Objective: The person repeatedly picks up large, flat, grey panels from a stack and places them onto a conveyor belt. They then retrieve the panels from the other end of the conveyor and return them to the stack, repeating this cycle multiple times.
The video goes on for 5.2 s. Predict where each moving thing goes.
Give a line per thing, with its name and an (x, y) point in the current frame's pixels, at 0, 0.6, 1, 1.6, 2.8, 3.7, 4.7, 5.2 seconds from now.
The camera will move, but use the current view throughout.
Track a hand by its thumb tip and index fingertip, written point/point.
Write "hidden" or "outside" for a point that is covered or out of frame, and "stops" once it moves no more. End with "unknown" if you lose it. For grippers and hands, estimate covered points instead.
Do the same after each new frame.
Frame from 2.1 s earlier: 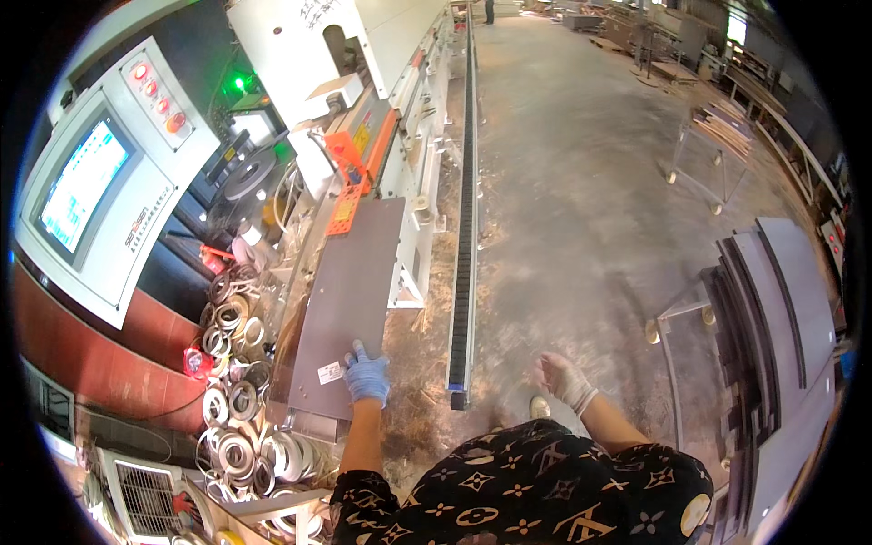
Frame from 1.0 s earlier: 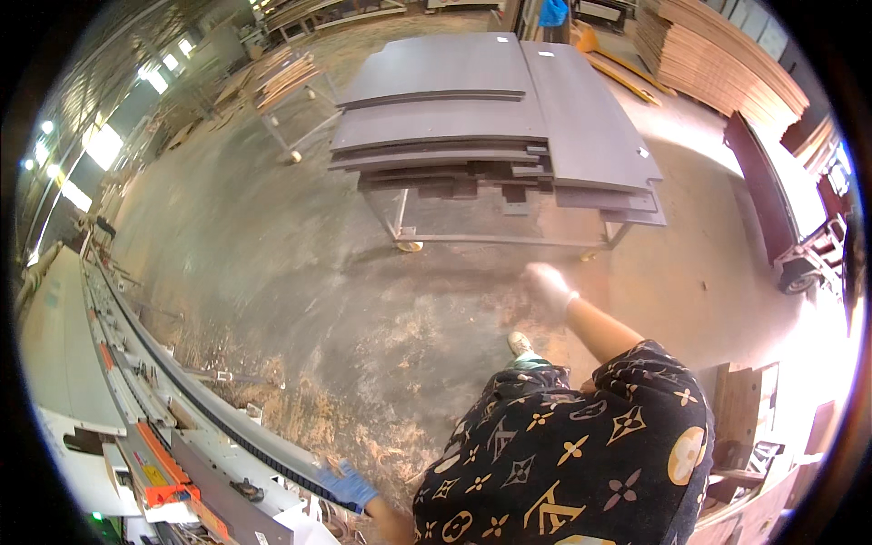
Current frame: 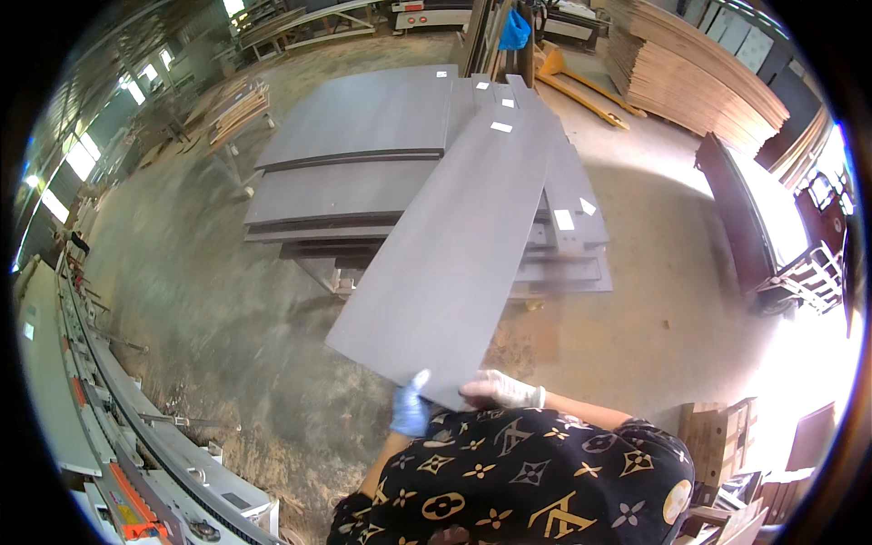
long wide grey panel: (456, 252) (294, 544) outside outside outside outside outside outside
left hand: (427, 372)/(429, 358) outside outside outside outside outside outside (382, 459)/(350, 450)
right hand: (466, 391)/(456, 392) (376, 452)/(363, 441) outside outside (393, 409)/(400, 411) (363, 455)/(371, 452) (449, 422)/(451, 420) (567, 233)/(575, 232)

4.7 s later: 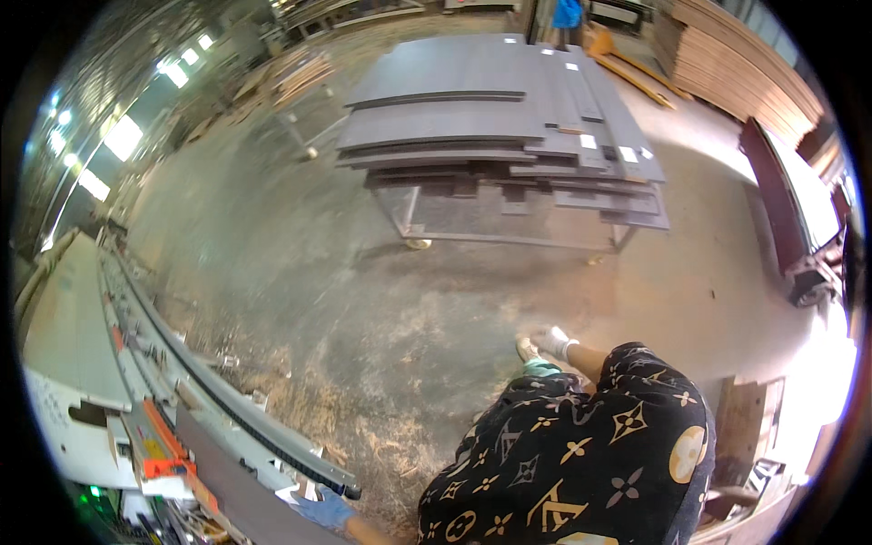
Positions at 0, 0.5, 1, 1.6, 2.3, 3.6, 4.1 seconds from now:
long wide grey panel: (243, 488) (260, 427) (260, 427) (260, 427) hidden hidden hidden
narrow grey board with drilled holes: (557, 89) (557, 89) (557, 89) (557, 89) (560, 91) (400, 368) (362, 492)
long narrow grey board with label: (609, 112) (622, 110) (624, 88) (632, 107) (639, 105) (522, 100) (502, 115)
left hand: (315, 484)/(291, 492) (470, 362)/(439, 349) (528, 294)/(507, 275) (578, 179)/(555, 164) (582, 135)/(558, 123) (405, 379)/(383, 385) (344, 531)/(331, 514)
right hand: (530, 339)/(531, 339) (639, 174)/(645, 177) (633, 153)/(626, 153) (635, 187)/(627, 185) (643, 197)/(638, 193) (532, 131)/(522, 141) (420, 344)/(393, 324)

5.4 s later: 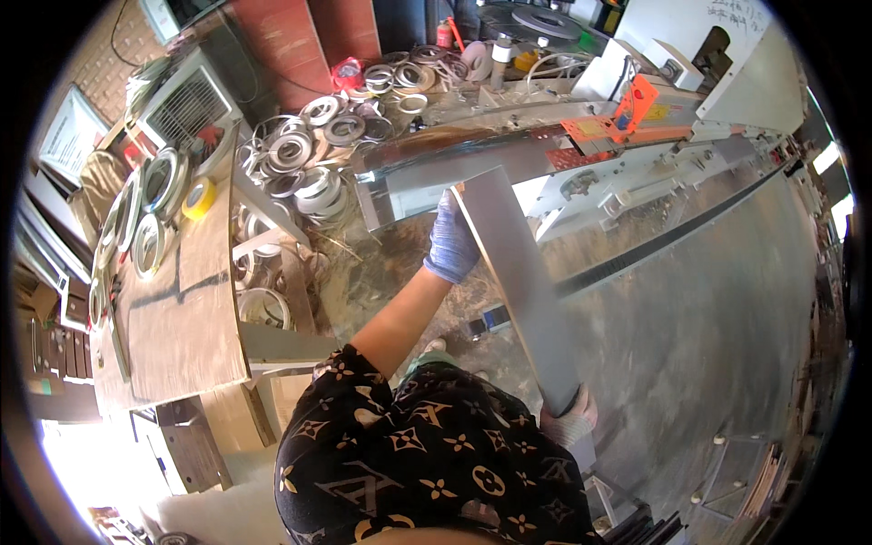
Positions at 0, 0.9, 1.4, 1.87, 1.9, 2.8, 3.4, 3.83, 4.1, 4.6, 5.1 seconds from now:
narrow grey board with drilled holes: (529, 293) (521, 296) (532, 301) (563, 327) (566, 327) (575, 290) (637, 257) (653, 226) (665, 214) (656, 204) (648, 203)
left hand: (445, 187)/(482, 181) (484, 173)/(490, 177) outside outside outside (511, 173)/(510, 146) (596, 209)/(595, 209) (603, 181)/(594, 184) (620, 174)/(610, 177) stops
right hand: (552, 407)/(587, 383) (524, 408)/(559, 390) (500, 419)/(506, 413) (496, 421)/(492, 419) (498, 419)/(494, 417) (568, 380)/(567, 371) (639, 290)/(625, 290) (655, 251)/(645, 261) (669, 254)/(659, 267) (670, 260)/(663, 271) (672, 262)/(669, 273)

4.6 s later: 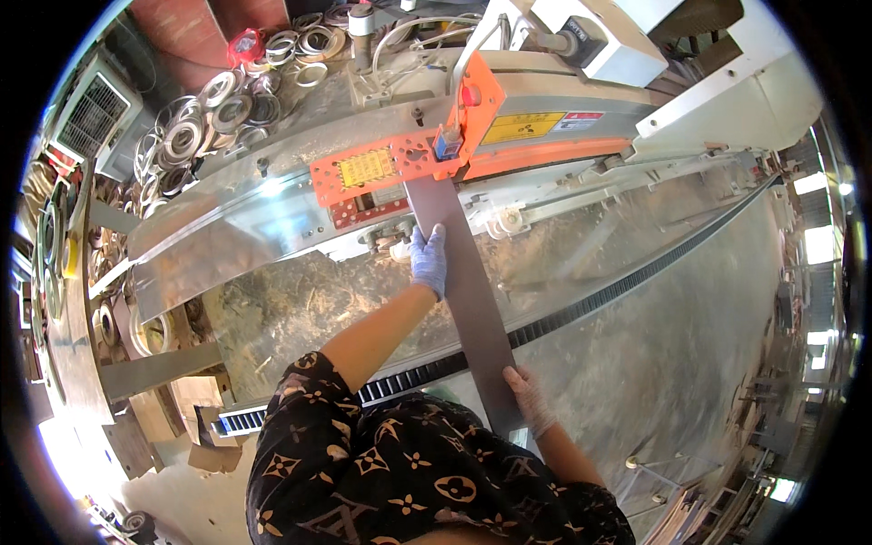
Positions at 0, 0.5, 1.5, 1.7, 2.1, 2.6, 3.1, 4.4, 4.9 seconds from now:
narrow grey board with drilled holes: (474, 307) (474, 288) (473, 284) (474, 287) (474, 287) (505, 281) (569, 288) (679, 458) (679, 458)
left hand: (440, 226)/(436, 219) (445, 228)/(441, 223) (447, 226)/(444, 223) (447, 223)/(443, 224) (449, 225)/(444, 227) (479, 213)/(474, 214) (524, 211)/(515, 213) (424, 527)/(447, 524) outside
right hand: (508, 368)/(501, 372) (511, 371)/(507, 380) (513, 371)/(513, 383) (515, 371)/(512, 382) (516, 375)/(513, 384) (543, 356)/(534, 364) (589, 326)/(601, 317) outside outside

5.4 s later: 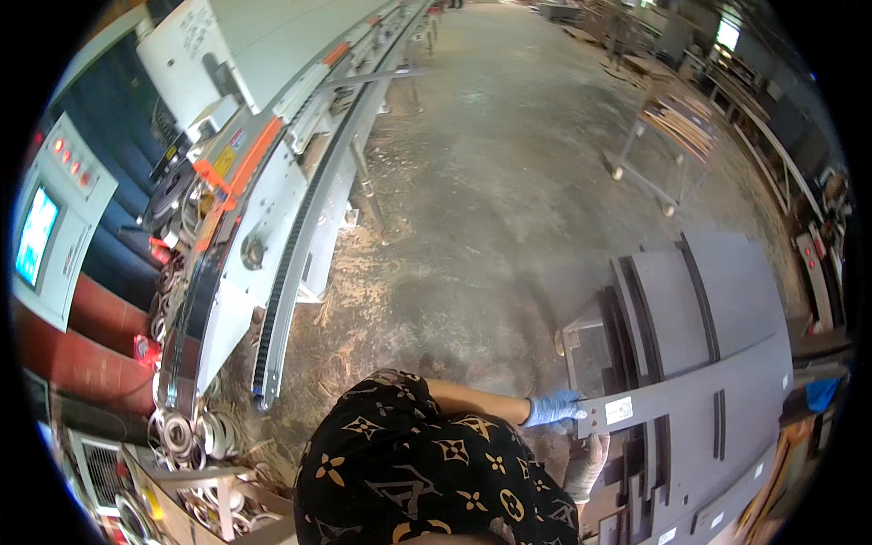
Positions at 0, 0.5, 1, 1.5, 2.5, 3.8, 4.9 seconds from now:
long narrow grey board with label: (688, 390) (680, 384) (668, 383) (631, 377) (461, 378) (276, 284) (297, 279)
left hand: (587, 415)/(590, 408) (567, 409)/(571, 402) (544, 401)/(549, 395) (485, 377)/(499, 370) (295, 378)/(307, 372) (137, 289)/(132, 288) (54, 214)/(41, 211)
right hand: (598, 434)/(600, 420) (635, 418)/(633, 408) (638, 410)/(637, 400) (650, 391)/(643, 383) (508, 374)/(502, 367) (349, 348)/(338, 296) (317, 320)/(317, 274)

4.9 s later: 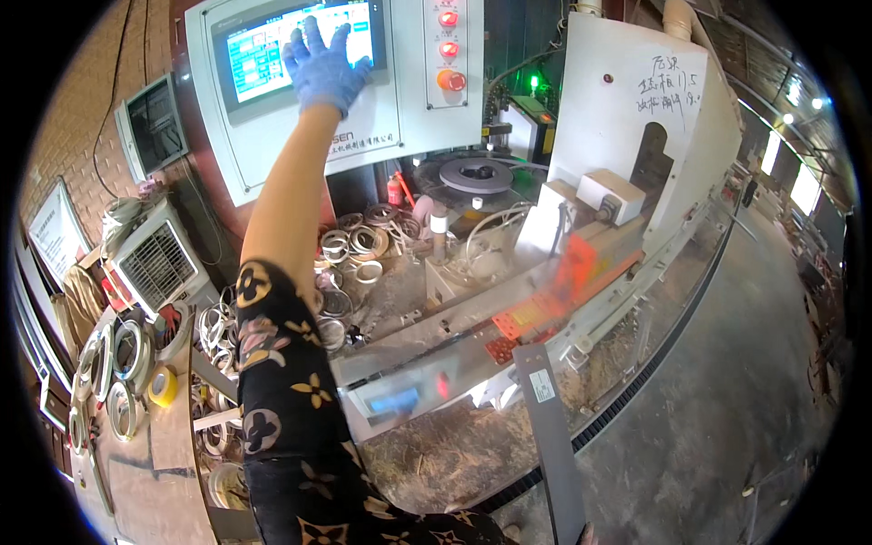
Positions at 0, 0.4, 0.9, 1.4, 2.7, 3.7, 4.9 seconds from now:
long narrow grey board with label: (556, 456) (563, 458) (585, 420) (595, 389) (603, 373) (691, 357) (691, 357)
left hand: (362, 56)/(344, 25) (526, 423)/(528, 410) (564, 377)/(560, 376) (559, 345)/(557, 347) (572, 328)/(570, 332) (549, 468)/(547, 435) outside
right hand: (556, 534)/(596, 501) outside/(604, 522) (601, 497)/(622, 459) (622, 446)/(631, 409) (635, 423)/(641, 391) (583, 497)/(596, 481) unknown

